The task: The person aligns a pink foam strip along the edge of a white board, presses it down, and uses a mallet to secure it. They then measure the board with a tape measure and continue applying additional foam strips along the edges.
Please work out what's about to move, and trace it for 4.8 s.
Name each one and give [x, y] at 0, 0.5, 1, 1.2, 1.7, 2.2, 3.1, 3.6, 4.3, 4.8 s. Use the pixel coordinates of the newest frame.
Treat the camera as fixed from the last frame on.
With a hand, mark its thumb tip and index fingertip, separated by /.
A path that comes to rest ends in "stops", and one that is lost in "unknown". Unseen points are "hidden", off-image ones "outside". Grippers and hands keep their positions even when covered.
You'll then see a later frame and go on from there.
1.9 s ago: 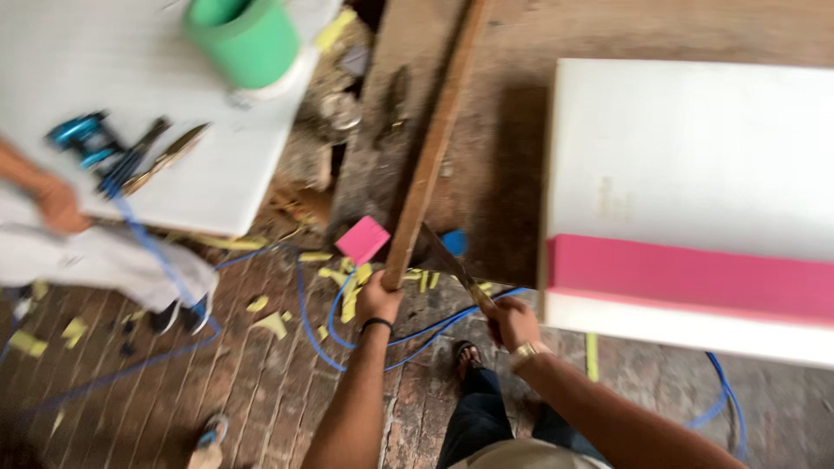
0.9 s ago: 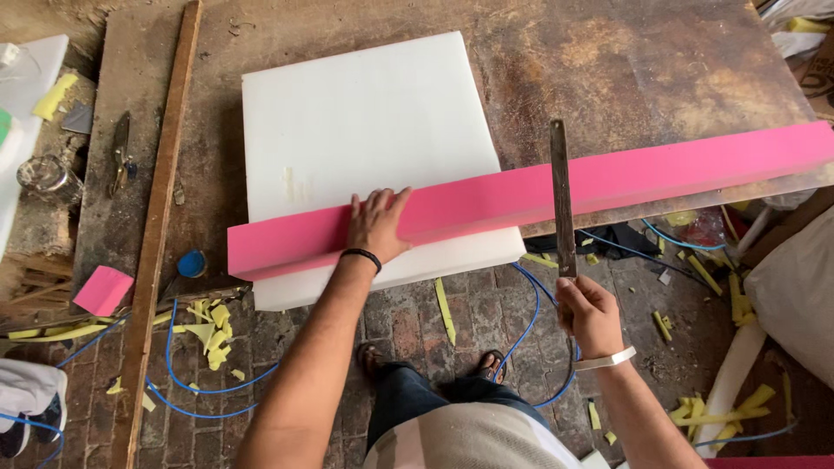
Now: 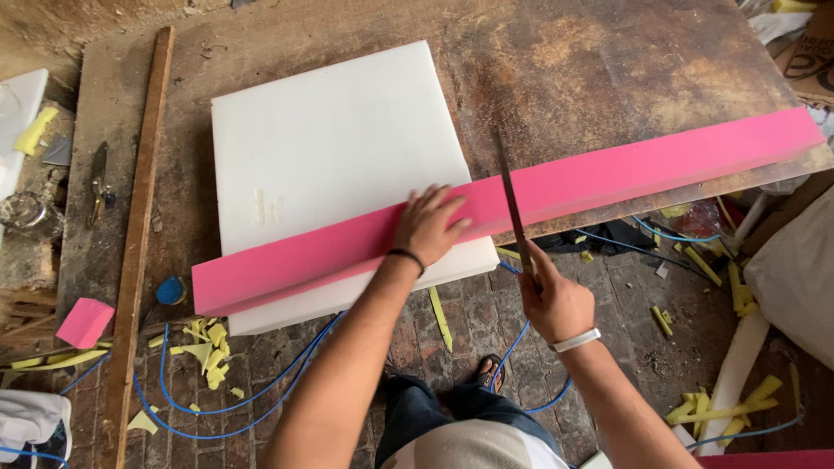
long flat knife blade: [512, 206] [489, 176] [495, 199] [506, 239] [499, 250] [489, 195] [394, 169] stops
shorter pink foam strip: [349, 251] [347, 246] [347, 247] [348, 243] [348, 245] [343, 245] [264, 213] [371, 246] [359, 257] [356, 263]
longer pink foam strip: [665, 163] [579, 150] stops
left hand: [469, 222]/[461, 196] [484, 214]/[482, 186] [485, 212]/[482, 183] [485, 209]/[482, 181] [486, 214]/[483, 185] [410, 259]/[389, 195] [166, 203]/[189, 172] [237, 275]/[243, 272] [215, 284]/[225, 289] [217, 297]/[231, 299]
right hand: [523, 277]/[532, 241] [505, 227]/[504, 198] [507, 239]/[505, 210] [520, 292]/[518, 259] [513, 293]/[512, 264] [508, 250]/[512, 229] [353, 256]/[339, 185] [424, 263]/[400, 198] [512, 224]/[520, 217] [501, 229]/[519, 214]

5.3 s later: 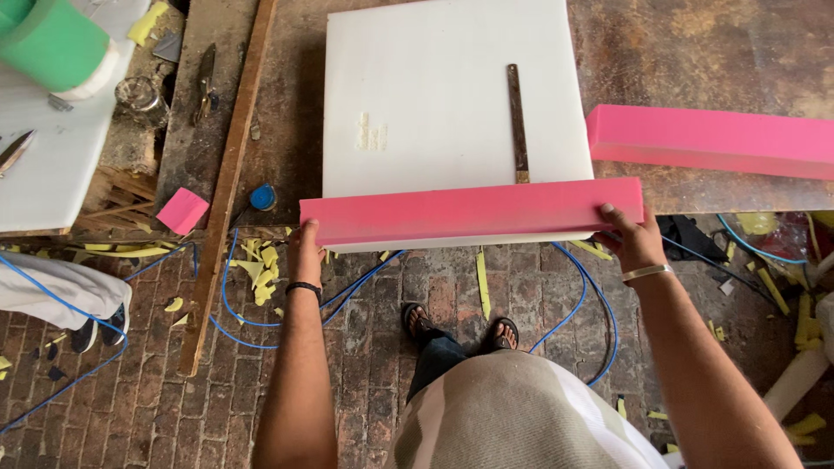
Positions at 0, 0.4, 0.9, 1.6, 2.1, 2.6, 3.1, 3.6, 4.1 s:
long wooden stick: [229, 163] [229, 163] [229, 163] [207, 127] [218, 149] stops
shorter pink foam strip: [472, 214] [464, 212] [477, 210] [387, 219] stops
metal spray gun with blue hose: [141, 99] [141, 99] [141, 99] [141, 99] [141, 99] [78, 68] [19, 255] [64, 322] [275, 264]
left hand: [312, 221]/[314, 219] [306, 218]/[311, 218] [335, 217]/[317, 213] [226, 313]/[198, 285] [230, 274]/[220, 271] [185, 269]/[185, 268] [105, 286]/[101, 286] [122, 374]/[114, 360] [275, 392]/[274, 332]
right hand: [610, 209]/[621, 196] [604, 211]/[617, 201] [476, 203]/[503, 183] [180, 211]/[173, 185] [164, 104]/[104, 88] [84, 88]/[66, 53] outside [61, 412]/[86, 337] [257, 340]/[299, 291]

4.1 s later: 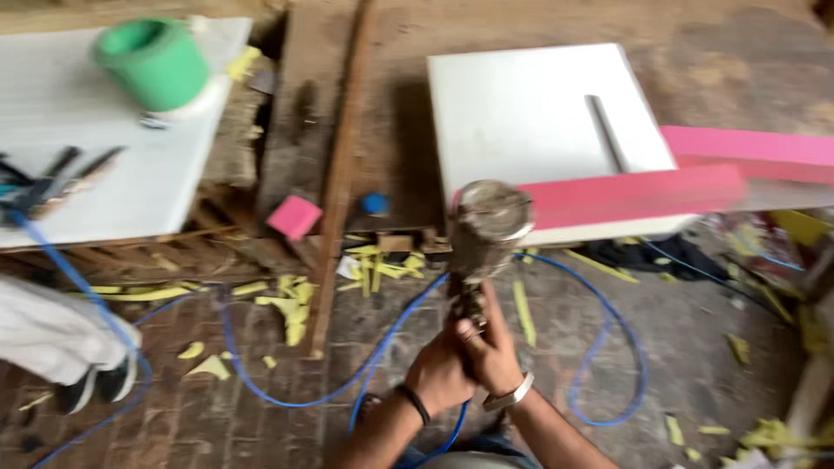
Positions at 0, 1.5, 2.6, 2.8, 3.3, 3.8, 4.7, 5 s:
shorter pink foam strip: [606, 199] [610, 210] [605, 208] [605, 208] [608, 207] [613, 211] [608, 201] [626, 204]
metal spray gun with blue hose: [482, 250] [797, 257] [824, 260] [830, 270] [813, 279] [822, 285] [690, 286] [681, 297]
left hand: [489, 370]/[483, 312] [647, 226]/[646, 195] [637, 204]/[650, 198] [636, 206]/[652, 195] [635, 206]/[655, 191] [597, 216]/[604, 203] [530, 208]/[549, 198] [534, 211]/[544, 202]
right hand: [462, 322]/[485, 281] [747, 297]/[766, 282] [775, 309]/[790, 288] [777, 316]/[792, 296] [765, 325]/[782, 304] [765, 335]/[772, 310] [644, 345]/[658, 317] [622, 345]/[641, 322]

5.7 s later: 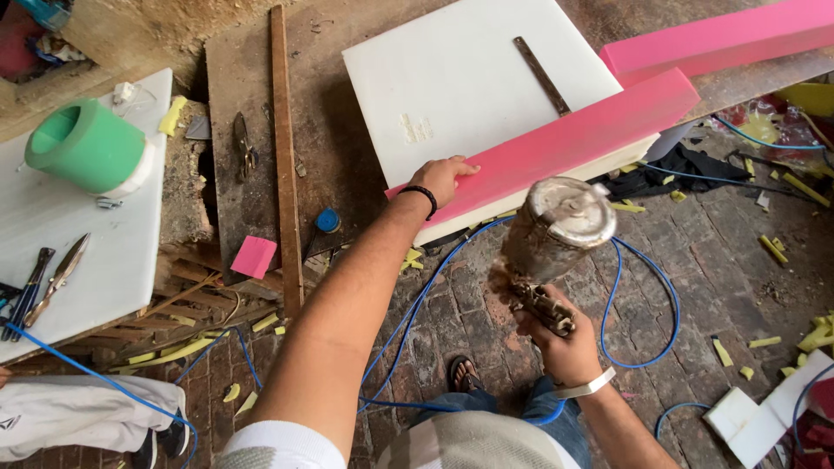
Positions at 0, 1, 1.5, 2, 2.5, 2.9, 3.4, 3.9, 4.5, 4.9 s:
shorter pink foam strip: [547, 146] [542, 149] [531, 156] [524, 160] [520, 160] [508, 165] [506, 164] [503, 165] [512, 161] [536, 151]
metal spray gun with blue hose: [553, 248] [607, 254] [658, 230] [724, 207] [763, 204] [761, 194] [786, 180] outside [774, 188] [649, 211]
left hand: [456, 180]/[479, 169] [456, 180]/[480, 168] [456, 180]/[474, 169] [454, 180]/[473, 170] [479, 175]/[475, 177] [497, 173]/[495, 152] [489, 176]/[491, 151] [491, 174]/[494, 151] [476, 175]/[496, 148] [447, 175]/[465, 162]
right hand: [521, 319]/[536, 282] [578, 323]/[586, 294] [628, 297]/[646, 266] [672, 279]/[683, 249] [717, 270]/[741, 244] [716, 267]/[721, 237] [726, 252]/[728, 235] [786, 229]/[805, 210] [710, 262]/[714, 239] [618, 284]/[618, 267]

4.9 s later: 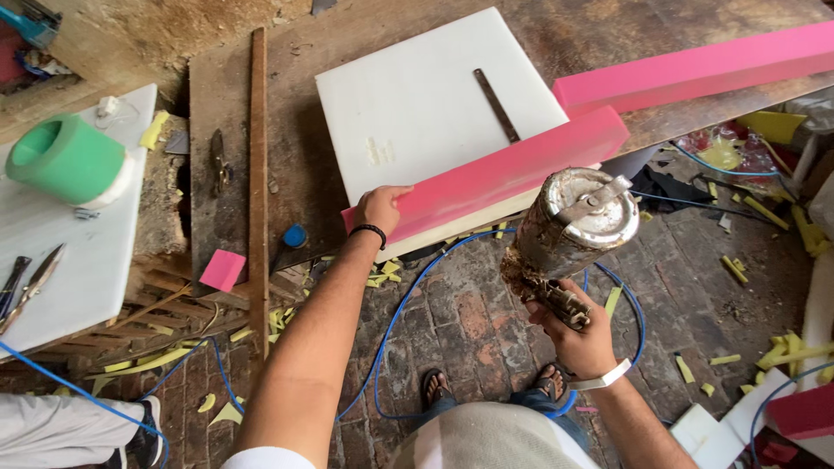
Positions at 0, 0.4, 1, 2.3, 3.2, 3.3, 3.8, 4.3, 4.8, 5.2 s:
shorter pink foam strip: [489, 176] [491, 175] [507, 173] [473, 184] [486, 180] stops
metal spray gun with blue hose: [566, 241] [493, 253] [424, 278] [768, 212] [570, 230] [498, 233] [133, 331] [100, 252] [174, 196] [177, 194]
left hand: [393, 199]/[411, 187] [360, 206]/[377, 197] [358, 203]/[378, 198] [383, 216]/[373, 206] [421, 295]/[423, 283] [448, 331]/[449, 309] [245, 379]/[241, 365] [181, 318]/[184, 307] [222, 245]/[222, 250] [230, 256]/[218, 251]
right hand: [537, 310]/[538, 293] [485, 314]/[493, 294] [440, 334]/[452, 304] [665, 282]/[676, 264] [536, 293]/[543, 262] [482, 294]/[492, 263] [207, 393]/[228, 326] [229, 250]/[231, 227] [253, 183]/[243, 158] [314, 134]/[332, 111]

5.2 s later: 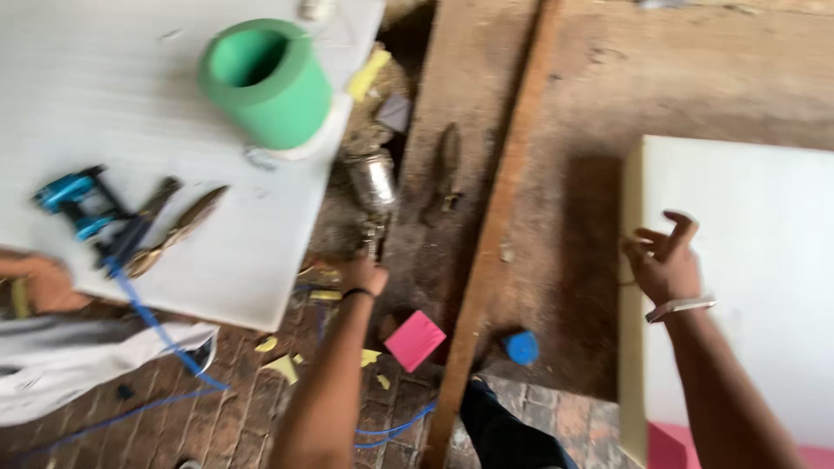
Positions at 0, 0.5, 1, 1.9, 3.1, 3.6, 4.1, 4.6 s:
shorter pink foam strip: [691, 449] [691, 449] outside outside outside outside outside outside
metal spray gun with blue hose: [373, 195] [384, 211] stops
left hand: [379, 269]/[364, 249] [512, 351]/[508, 332] [705, 428]/[663, 402] outside [627, 465]/[583, 430] [620, 452]/[576, 423] [623, 452]/[577, 422] [616, 447]/[574, 421]
right hand: [625, 240]/[667, 214] [729, 287]/[763, 266] outside outside outside outside outside outside

